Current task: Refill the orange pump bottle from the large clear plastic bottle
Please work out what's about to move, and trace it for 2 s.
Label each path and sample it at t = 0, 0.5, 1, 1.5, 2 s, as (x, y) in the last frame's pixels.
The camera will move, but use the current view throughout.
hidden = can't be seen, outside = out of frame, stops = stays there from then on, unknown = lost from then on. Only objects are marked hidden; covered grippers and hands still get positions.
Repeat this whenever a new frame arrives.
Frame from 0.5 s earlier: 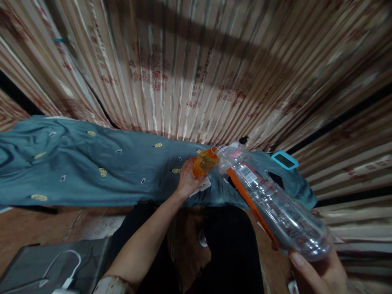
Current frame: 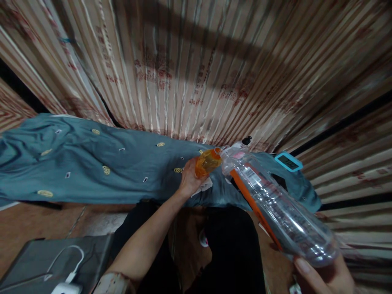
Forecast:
large clear plastic bottle: (279, 211) (281, 213) (283, 215) (284, 216) (285, 217)

